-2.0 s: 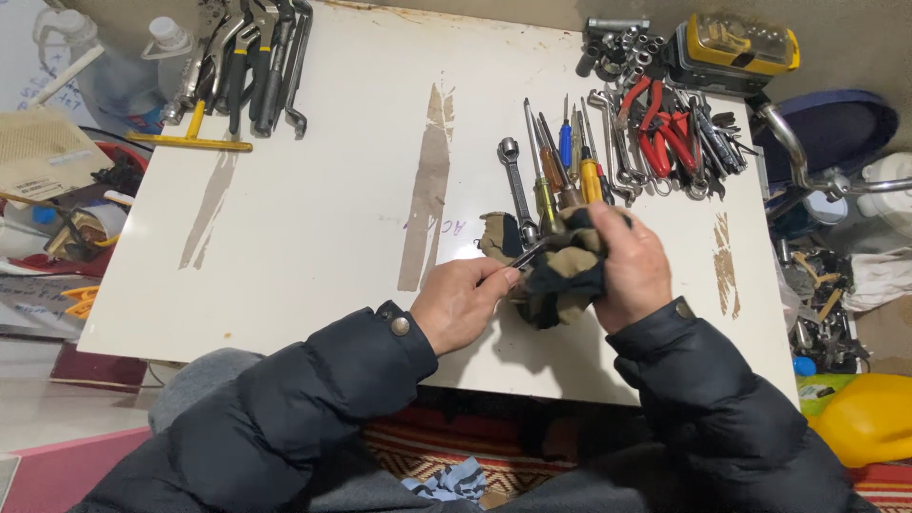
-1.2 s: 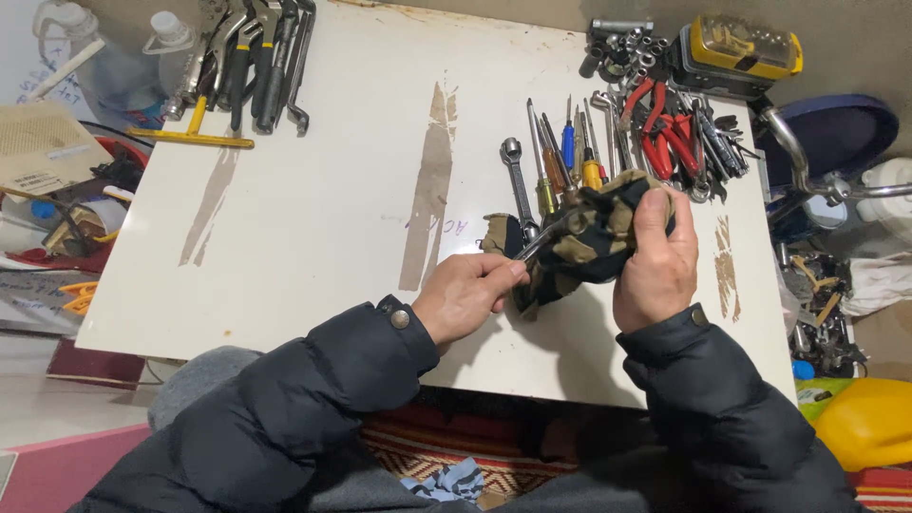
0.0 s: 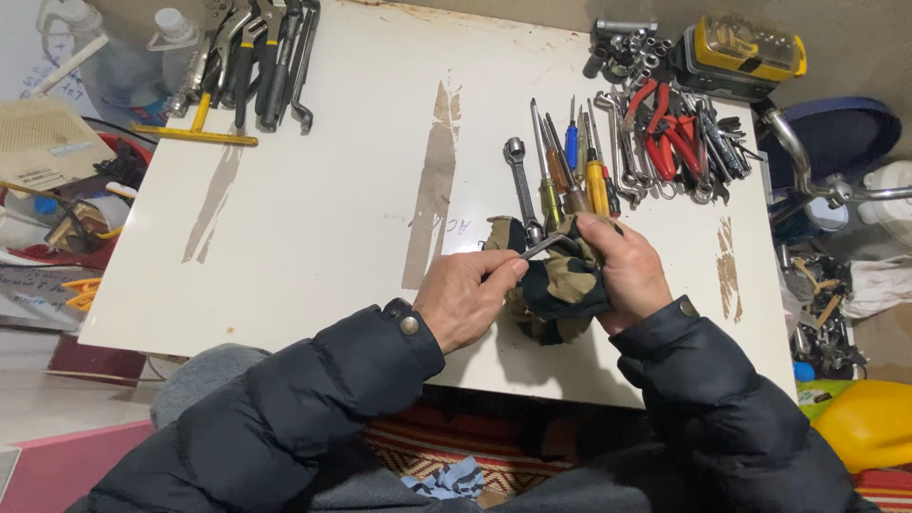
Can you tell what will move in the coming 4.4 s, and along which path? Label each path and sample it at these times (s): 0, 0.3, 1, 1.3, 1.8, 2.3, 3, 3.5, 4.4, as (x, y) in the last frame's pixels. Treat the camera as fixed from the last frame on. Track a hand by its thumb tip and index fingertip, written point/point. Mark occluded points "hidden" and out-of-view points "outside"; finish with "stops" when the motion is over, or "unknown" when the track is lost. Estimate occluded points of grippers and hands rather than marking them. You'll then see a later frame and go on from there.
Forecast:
offset ring wrench: (532, 251) (530, 246) (535, 259) (531, 258) (534, 267) (531, 267) (533, 272) (533, 268) (520, 242)
camouflage cloth rag: (561, 279) (570, 266) (562, 283) (554, 275) (559, 295) (533, 294) (532, 297) (555, 311) (588, 239)
right hand: (580, 220)/(576, 229) (601, 200)/(607, 202) (563, 240)/(560, 206) (555, 258)/(552, 214) (556, 276)/(550, 229) (556, 279)/(545, 232) (553, 299)/(549, 245) (555, 282)/(546, 239) (610, 168)/(586, 184)

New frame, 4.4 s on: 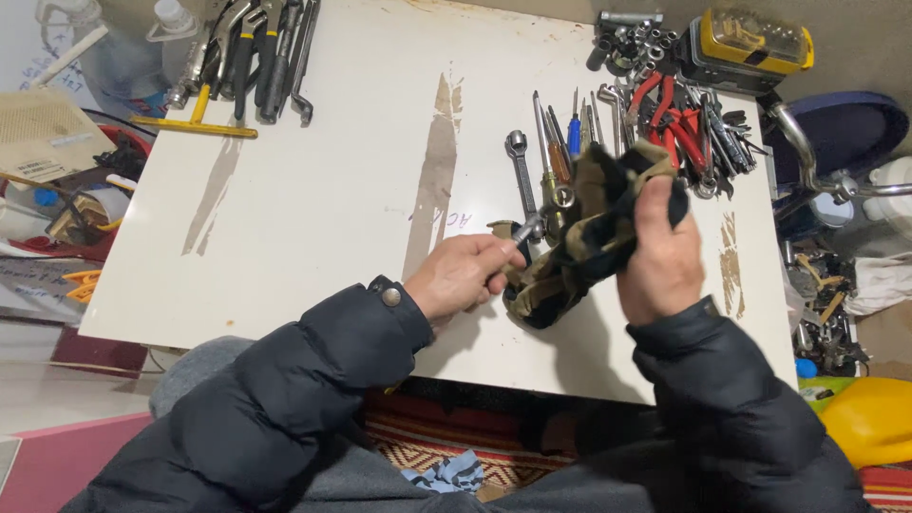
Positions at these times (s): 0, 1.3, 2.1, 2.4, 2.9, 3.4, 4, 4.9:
offset ring wrench: (522, 235) (543, 252) (532, 248) (535, 256) (535, 249) (529, 249) (524, 234) (528, 238)
camouflage cloth rag: (590, 231) (580, 238) (576, 245) (554, 261) (574, 243) (549, 268) (545, 268) (562, 272)
left hand: (509, 243)/(521, 263) (531, 254)/(532, 286) (516, 251)/(517, 276) (524, 262)/(523, 287) (520, 254)/(522, 277) (515, 256)/(516, 273) (513, 247)/(520, 243) (518, 247)/(519, 234)
right hand: (613, 159)/(589, 176) (640, 173)/(600, 168) (640, 169)/(618, 182) (573, 207)/(570, 202) (634, 163)/(608, 183) (566, 203)/(567, 214) (573, 203)/(561, 192) (588, 205)/(574, 215)

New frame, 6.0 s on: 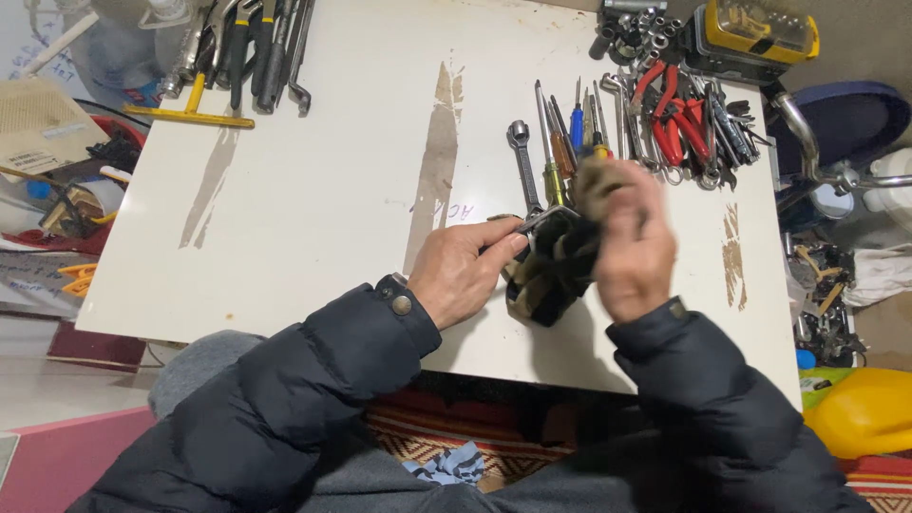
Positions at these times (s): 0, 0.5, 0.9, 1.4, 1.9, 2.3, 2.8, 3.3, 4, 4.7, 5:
offset ring wrench: (527, 225) (539, 235) (529, 226) (544, 242) (533, 224) (541, 244) (531, 219) (526, 222) (525, 209) (501, 235) (540, 218)
camouflage cloth rag: (561, 251) (567, 280) (562, 255) (567, 286) (588, 244) (553, 284) (587, 237) (556, 249) (577, 208) (554, 237) (567, 231)
left hand: (519, 233)/(524, 217) (528, 243)/(531, 221) (522, 234)/(525, 215) (530, 242)/(536, 226) (518, 228)/(523, 220) (532, 238)/(538, 241) (518, 224)/(522, 232) (517, 225)/(520, 230) (520, 217)/(518, 225) (512, 236)/(513, 250) (529, 221)/(532, 221)
right hand: (618, 183)/(598, 164) (602, 185)/(582, 201) (590, 187)/(584, 173) (586, 198)/(574, 212) (645, 159)/(628, 159) (548, 214)/(548, 209) (627, 164)/(624, 150) (565, 265)/(583, 158) (598, 243)/(602, 177) (551, 229)/(549, 201) (619, 177)/(605, 161)

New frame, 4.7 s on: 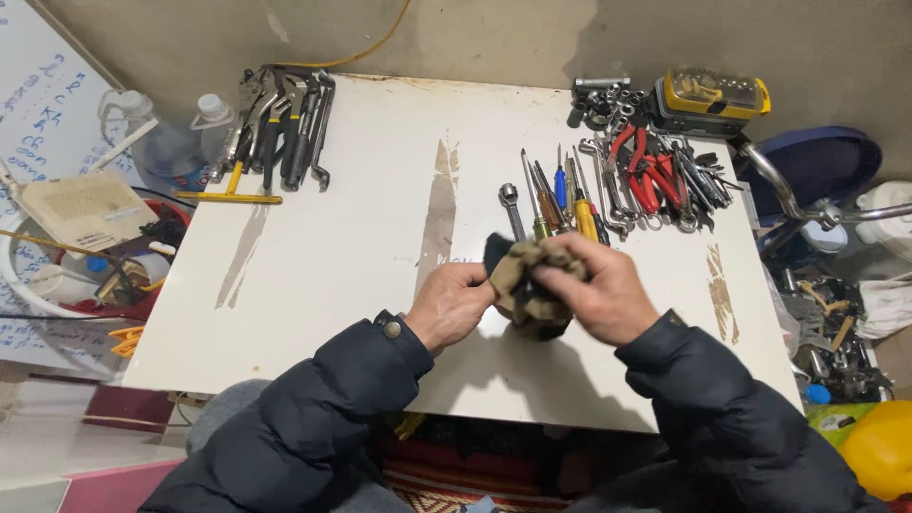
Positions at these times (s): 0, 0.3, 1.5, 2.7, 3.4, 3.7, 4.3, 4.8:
offset ring wrench: (492, 282) (521, 265) (495, 278) (455, 206) (554, 250) (536, 265) (539, 262) (552, 245)
camouflage cloth rag: (534, 281) (545, 275) (524, 277) (518, 302) (549, 265) (562, 257) (563, 260) (547, 270)
left hand: (501, 282)/(503, 295) (511, 268)/(516, 269) (509, 280)/(510, 288) (478, 240)/(485, 244) (520, 273)/(526, 300) (510, 260)/(523, 297) (516, 266)/(516, 300) (521, 273)/(519, 306)
right hand: (531, 274)/(527, 251) (583, 227)/(572, 214) (535, 283)/(524, 251) (541, 293)/(526, 256) (571, 221)/(554, 230) (587, 211)/(570, 221) (573, 209)/(563, 224) (544, 227)/(541, 243)

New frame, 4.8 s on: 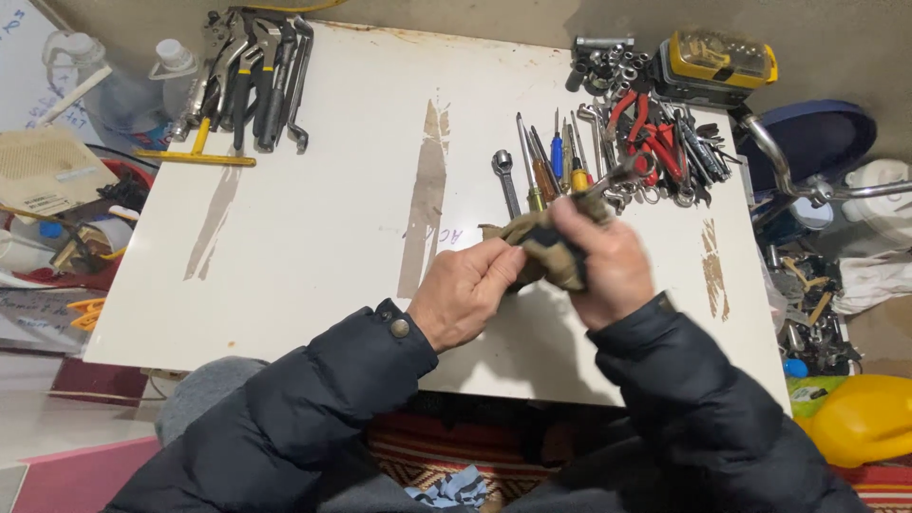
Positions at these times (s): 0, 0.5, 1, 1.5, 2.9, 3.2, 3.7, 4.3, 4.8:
offset ring wrench: (553, 218) (557, 216) (555, 205) (553, 218) (562, 209) (542, 245) (575, 199) (556, 232) (562, 205)
camouflage cloth rag: (547, 245) (544, 248) (532, 257) (545, 246) (538, 263) (575, 237) (538, 262) (585, 233) (517, 284)
left hand: (519, 247)/(515, 283) (518, 236)/(516, 277) (509, 223)/(514, 267) (515, 233)/(519, 281) (517, 229)/(513, 276) (509, 244)/(510, 284) (512, 210)/(512, 259) (502, 229)/(496, 268) (488, 211)/(491, 250)
right hand: (546, 199)/(542, 215) (548, 201)/(540, 215) (550, 199)/(519, 223) (555, 207)/(540, 219) (539, 211)/(527, 230) (604, 175)/(589, 198) (533, 211)/(526, 217) (599, 170)/(581, 187) (502, 241)/(505, 234)

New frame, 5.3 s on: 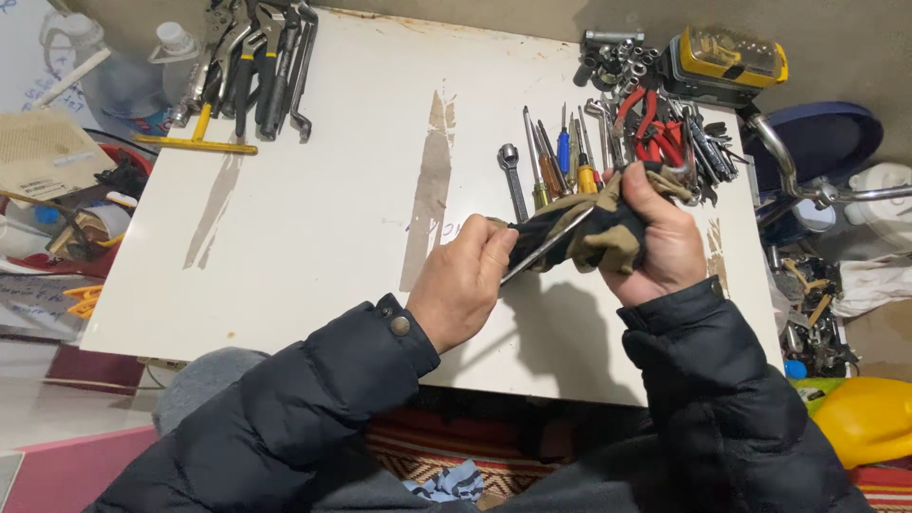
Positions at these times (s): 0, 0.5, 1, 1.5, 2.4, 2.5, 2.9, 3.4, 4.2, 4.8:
offset ring wrench: (563, 232) (565, 202) (556, 235) (605, 191) (580, 198) (585, 194) (537, 233) (538, 228) (519, 240) (535, 228)
camouflage cloth rag: (596, 231) (525, 276) (583, 238) (550, 263) (532, 266) (537, 259) (573, 233) (578, 229) (552, 242) (572, 239)
left hand: (507, 229)/(497, 255) (513, 225)/(492, 233) (506, 235)/(505, 266) (521, 228)/(507, 268) (503, 227)/(509, 252) (500, 224)/(512, 250) (501, 237)/(515, 266) (493, 222)/(507, 266) (491, 208)/(525, 249) (517, 227)/(528, 239)
right hand: (624, 171)/(612, 179) (522, 221)/(515, 224) (606, 172)/(580, 186) (552, 213)/(539, 220) (521, 222)/(527, 225) (531, 213)/(534, 216) (587, 178)/(580, 193) (602, 169)/(590, 187) (549, 200)/(554, 207) (585, 181)/(579, 200)

